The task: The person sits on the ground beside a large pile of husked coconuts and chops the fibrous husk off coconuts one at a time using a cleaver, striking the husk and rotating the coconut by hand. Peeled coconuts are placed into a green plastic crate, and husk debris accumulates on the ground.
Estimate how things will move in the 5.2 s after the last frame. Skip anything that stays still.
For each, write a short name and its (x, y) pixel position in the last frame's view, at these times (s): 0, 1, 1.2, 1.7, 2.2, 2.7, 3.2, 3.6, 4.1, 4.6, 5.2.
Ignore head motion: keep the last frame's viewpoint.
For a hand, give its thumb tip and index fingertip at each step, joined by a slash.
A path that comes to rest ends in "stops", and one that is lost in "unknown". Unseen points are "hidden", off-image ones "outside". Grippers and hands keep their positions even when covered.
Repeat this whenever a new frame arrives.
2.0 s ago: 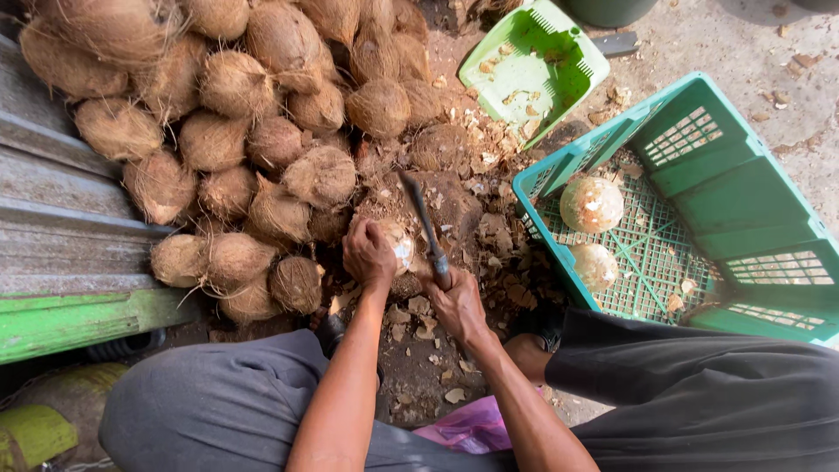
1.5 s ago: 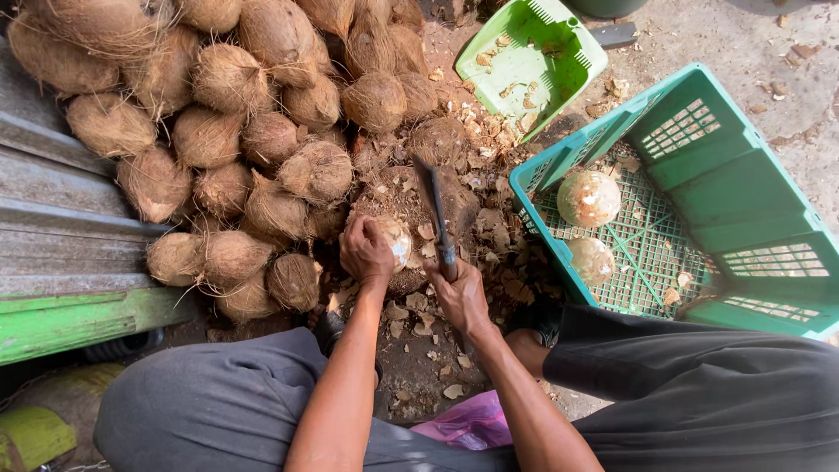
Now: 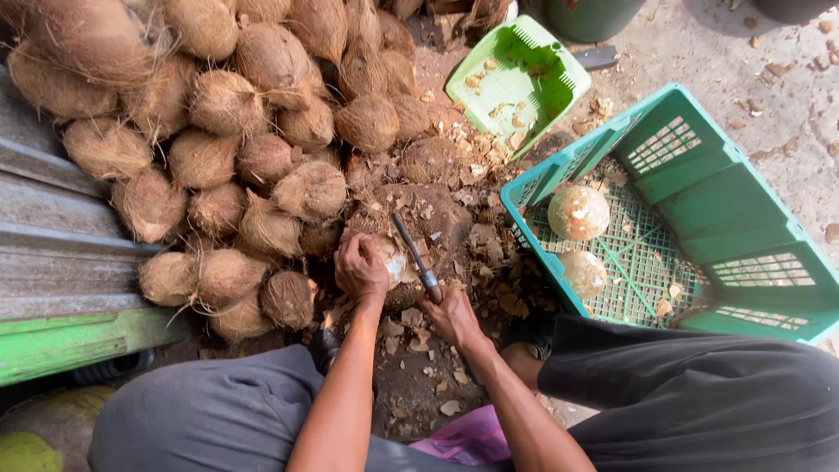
steel cleaver with dark handle: (425, 273) (448, 254) (425, 283) (419, 290) (438, 264) (424, 267) (434, 281) (425, 273) (444, 256) (436, 252) (429, 266)
left hand: (364, 238)/(370, 241) (371, 245)/(368, 238) (370, 245)/(371, 243) (365, 242)/(365, 246) (369, 229)/(358, 248) (368, 230)/(360, 250) (373, 230)/(367, 239) (395, 245)/(347, 239) (366, 233)/(354, 235) (351, 222)/(367, 237) (363, 222)/(370, 239)
right hand: (417, 293)/(437, 309) (427, 282)/(442, 301) (416, 309)/(433, 320) (408, 314)/(424, 327) (425, 292)/(436, 307) (417, 293)/(435, 309) (434, 307)/(448, 316) (415, 298)/(436, 309) (428, 277)/(447, 296) (424, 286)/(434, 303) (422, 284)/(440, 303)

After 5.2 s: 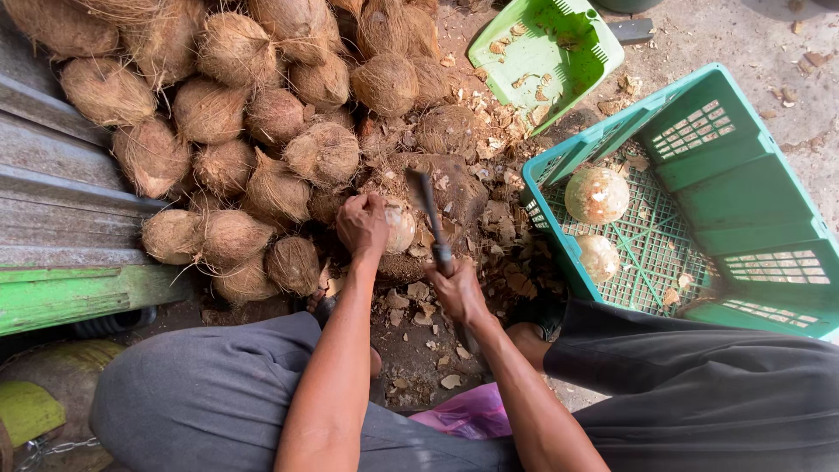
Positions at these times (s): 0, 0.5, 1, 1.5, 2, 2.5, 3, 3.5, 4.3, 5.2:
steel cleaver with dark handle: (438, 241) (431, 238) (429, 244) (433, 240) (427, 254) (464, 225) (436, 241) (449, 236) (430, 245) (453, 239)
left hand: (371, 191)/(377, 209) (370, 198)/(373, 207) (366, 195)/(371, 207) (366, 199)/(372, 210) (377, 197)/(366, 201) (387, 203)/(373, 209) (372, 198)/(368, 216) (375, 195)/(365, 209) (375, 195)/(370, 205) (408, 218)/(364, 198)
right hand: (430, 259)/(446, 279) (422, 263)/(441, 282) (424, 272)/(444, 285) (423, 266)/(442, 284) (413, 277)/(427, 292) (443, 248)/(458, 267) (426, 269)/(436, 283) (436, 261)/(456, 281) (432, 264)/(436, 282) (439, 267)/(454, 276)

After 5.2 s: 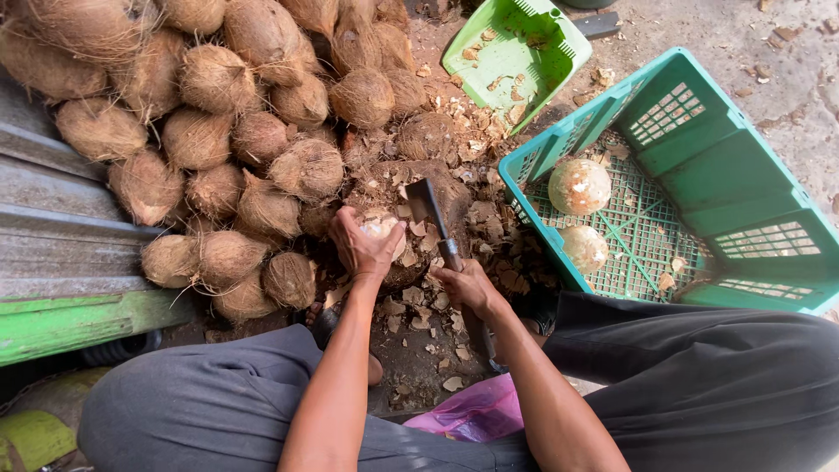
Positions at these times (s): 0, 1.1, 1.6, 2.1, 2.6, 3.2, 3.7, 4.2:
steel cleaver with dark handle: (444, 241) (432, 251) (431, 238) (445, 230) (439, 245) (441, 238) (430, 250) (417, 250)
pale peeled coconut: (379, 236) (381, 238) (381, 238) (380, 237) (380, 238) (382, 239) (375, 240) (364, 245)
left hand: (399, 224)/(355, 209) (374, 199)/(375, 216) (370, 204)/(374, 223) (368, 206)/(371, 225) (366, 206)/(372, 225) (365, 209)/(372, 224) (365, 208)/(367, 223) (333, 211)/(342, 244)
right hand: (434, 270)/(448, 278) (424, 273)/(441, 292) (420, 266)/(438, 286) (426, 262)/(433, 277) (428, 275)/(440, 290) (425, 267)/(444, 290) (426, 278)/(445, 289) (417, 277)/(433, 289)

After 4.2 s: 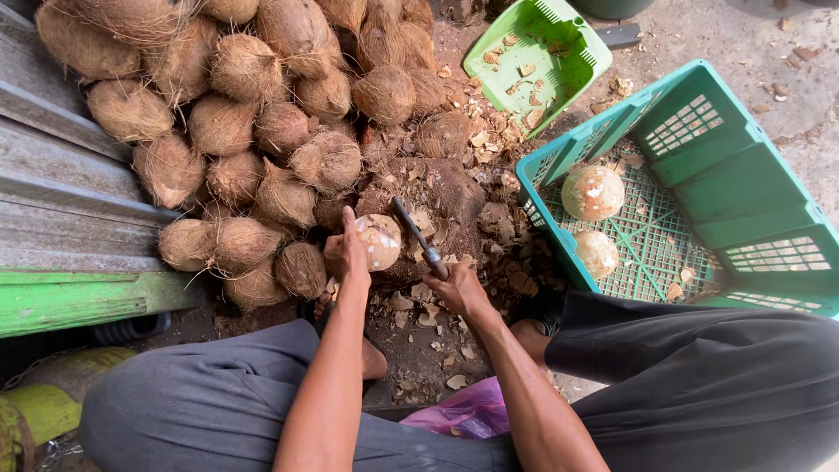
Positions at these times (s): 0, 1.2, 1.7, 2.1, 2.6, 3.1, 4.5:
steel cleaver with dark handle: (427, 249) (438, 243) (459, 238) (437, 242) (448, 234) (441, 238) (438, 246)
pale peeled coconut: (375, 241) (398, 237) stops
left hand: (347, 205)/(353, 239) (382, 206)/(387, 224) (383, 211)/(386, 225) (381, 209)/(386, 226) (380, 213)/(384, 227) (381, 217)/(382, 229) (402, 212)/(378, 212)
right hand: (426, 276)/(442, 288) (435, 270)/(449, 281) (444, 263)/(458, 282) (431, 266)/(449, 284) (440, 263)/(453, 281) (432, 265)/(442, 280) (437, 269)/(457, 286)

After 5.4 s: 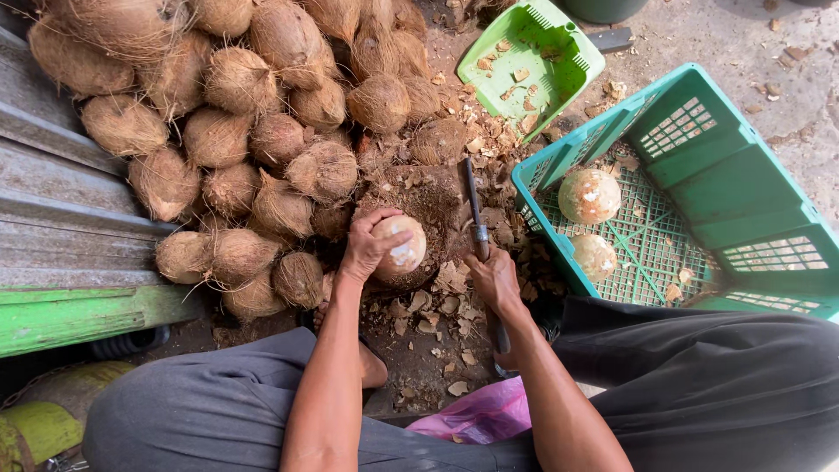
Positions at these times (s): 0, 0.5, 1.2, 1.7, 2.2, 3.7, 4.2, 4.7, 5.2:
steel cleaver with dark handle: (480, 231) (441, 237) (444, 253) (450, 237) (443, 225) (444, 244) (437, 250) stops
pale peeled coconut: (397, 244) (391, 241) (392, 242) (395, 245) (392, 242) (393, 238) (394, 238) (363, 230) (551, 189)
left hand: (404, 238)/(398, 216) (375, 209)/(384, 224) (375, 216)/(384, 231) (393, 219)/(391, 224) (411, 264)/(394, 221) (418, 258)/(378, 211) (421, 257)/(370, 204) (386, 224)/(340, 216) (572, 215)/(535, 151)
right hand: (464, 253)/(476, 267) (438, 264)/(454, 280) (448, 273)/(456, 289) (443, 260)/(458, 279) (435, 251)/(446, 267) (445, 269)/(459, 287) (441, 271)/(458, 286) (431, 275)/(448, 287) (438, 274)/(454, 283)

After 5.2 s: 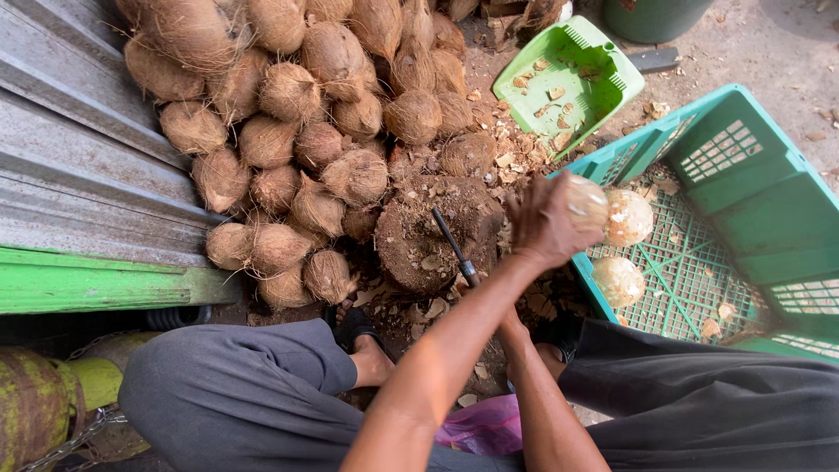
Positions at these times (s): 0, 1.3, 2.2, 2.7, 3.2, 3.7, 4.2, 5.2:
steel cleaver with dark handle: (463, 262) (477, 266) (488, 226) (499, 229) (493, 243) (462, 268) (496, 230) (557, 200)
pale peeled coconut: (577, 207) (659, 226) stops
brown fibrous coconut: (328, 275) (338, 280) (393, 215) (413, 233) (419, 236) (412, 233) (414, 238) (426, 243)
left hand: (599, 235)/(563, 168) (367, 275)/(311, 286) (410, 246)/(371, 185) (393, 201)/(399, 222) (397, 209)/(403, 222) (388, 210)/(394, 223) (439, 230)/(405, 204) (402, 211)/(402, 229)
right hand: (460, 285)/(476, 295) (470, 283)/(484, 304) (471, 246)/(477, 250) (482, 256)/(485, 266) (467, 269)/(474, 286) (456, 280)/(469, 295) (477, 257)/(489, 272) (489, 253)/(492, 275)

